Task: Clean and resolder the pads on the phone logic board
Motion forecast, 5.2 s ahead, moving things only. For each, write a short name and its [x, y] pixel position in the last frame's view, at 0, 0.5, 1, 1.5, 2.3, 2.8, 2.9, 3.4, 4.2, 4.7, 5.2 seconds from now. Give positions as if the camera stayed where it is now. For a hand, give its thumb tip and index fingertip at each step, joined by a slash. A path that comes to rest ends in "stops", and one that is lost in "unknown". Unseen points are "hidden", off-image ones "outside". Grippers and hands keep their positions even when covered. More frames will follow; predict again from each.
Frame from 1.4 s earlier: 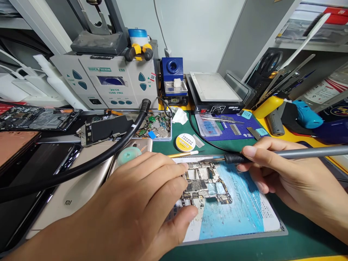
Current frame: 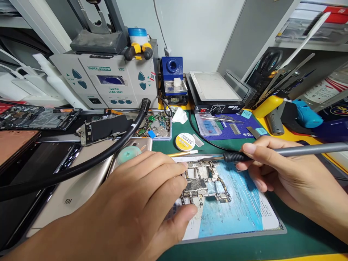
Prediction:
right hand: [240, 145]/[254, 163] [242, 144]/[255, 164] [242, 145]/[257, 165] [239, 151]/[247, 163] [241, 148]/[245, 160] [242, 150]/[245, 159] [241, 149]/[244, 158] [241, 142]/[247, 155] [240, 145]/[247, 160] [241, 149]/[243, 156] [241, 150]/[243, 156]

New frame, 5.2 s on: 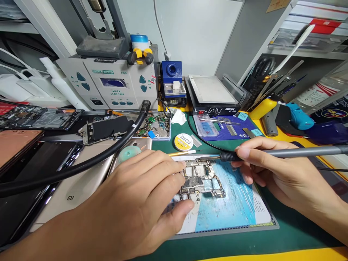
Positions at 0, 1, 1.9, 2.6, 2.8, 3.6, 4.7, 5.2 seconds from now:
soldering iron with grey handle: [250, 155] [256, 144] [251, 146] [249, 114] [235, 70] hidden [174, 65] [174, 65]
left hand: [184, 195]/[186, 185] [183, 194]/[190, 190] [183, 196]/[190, 191] [191, 205]/[183, 188] [193, 205]/[187, 180] [192, 200]/[190, 174] [190, 199]/[189, 174] [192, 201]/[186, 179]
right hand: [235, 149]/[237, 155] [269, 139]/[252, 134] [251, 139]/[256, 140] [241, 102]/[232, 104] [216, 66]/[214, 68] unknown

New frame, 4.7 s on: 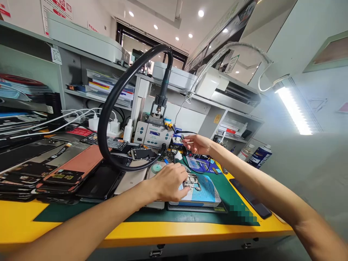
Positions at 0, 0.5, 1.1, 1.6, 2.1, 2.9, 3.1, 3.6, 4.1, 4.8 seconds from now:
left hand: [188, 190]/[187, 179] [189, 190]/[186, 181] [187, 187]/[189, 180] [181, 183]/[185, 177] [181, 182]/[183, 178] [182, 179]/[180, 182] [182, 178]/[180, 182] [184, 179]/[181, 182] [182, 179]/[180, 182] [183, 175]/[181, 180]
right hand: [183, 136]/[181, 138] [197, 150]/[195, 151] [192, 179]/[193, 181] [197, 190]/[190, 171] [201, 184]/[195, 173] [201, 182]/[201, 177] [199, 185]/[200, 180] [193, 179]/[192, 180] [193, 181]/[194, 184] [200, 185]/[202, 187]

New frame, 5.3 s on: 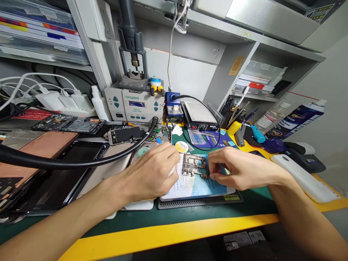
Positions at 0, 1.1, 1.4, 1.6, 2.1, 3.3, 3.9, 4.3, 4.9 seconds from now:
phone logic board: [195, 166] [220, 157] [240, 155] [224, 161] [206, 169] stops
white spool of solder wire: [171, 170] [171, 171] [172, 169] [171, 167] [172, 165] [180, 159] [180, 163] [179, 167] [188, 172]
left hand: [175, 165]/[177, 168] [175, 165]/[175, 170] [176, 163]/[177, 169] [179, 162]/[178, 168] [189, 168]/[183, 164] [186, 146]/[187, 166] [191, 153]/[191, 166] [186, 149]/[193, 157] [193, 160]/[196, 159]
right hand: [216, 178]/[222, 180] [235, 168]/[229, 157] [250, 166]/[250, 160] [235, 171]/[235, 163] [203, 172]/[197, 153] [197, 151]/[195, 152] [201, 140]/[200, 145] [202, 133]/[200, 136] [202, 131]/[201, 135]

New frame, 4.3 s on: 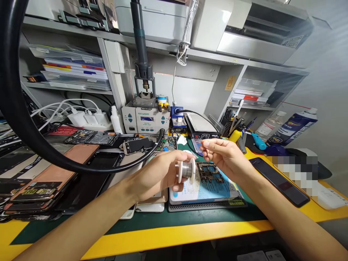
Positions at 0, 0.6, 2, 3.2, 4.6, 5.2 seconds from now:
white spool of solder wire: [186, 170] [193, 174] [179, 141] [193, 167] [190, 157] [188, 153]
left hand: [191, 155]/[197, 163] [197, 163]/[200, 163] [170, 129]/[181, 137] [203, 173]/[196, 162] [198, 163]/[192, 153] [192, 147]/[190, 151]
right hand: [203, 142]/[202, 145] [203, 140]/[203, 144] [198, 170]/[204, 174] [220, 158]/[219, 159] [213, 165]/[208, 168] [209, 164]/[203, 168]

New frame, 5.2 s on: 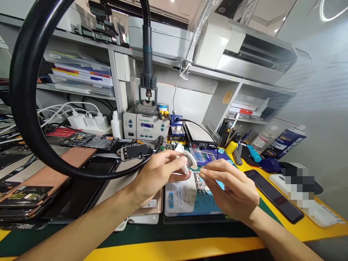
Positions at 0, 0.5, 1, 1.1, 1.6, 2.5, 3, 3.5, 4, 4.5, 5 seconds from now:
white spool of solder wire: [186, 162] [187, 164] [186, 161] [186, 160] [184, 157] [183, 157] [184, 157] [179, 155] [180, 155] [183, 157] [186, 160]
left hand: [191, 157]/[188, 160] [193, 167]/[189, 159] [190, 158]/[188, 157] [187, 154]/[188, 157] [178, 150]/[185, 154] [176, 149]/[187, 153] [178, 151]/[187, 154] [172, 148]/[179, 153] [174, 147]/[179, 152] [178, 152]/[183, 151] [182, 157]/[185, 151]
right hand: [206, 175]/[200, 178] [210, 173]/[207, 177] [208, 176]/[202, 179] [207, 176]/[202, 179] [202, 176]/[199, 176] [194, 164]/[194, 170] [194, 162]/[194, 168] [199, 165]/[199, 171] [197, 168]/[199, 175] [192, 169]/[197, 176] [191, 167]/[196, 173]

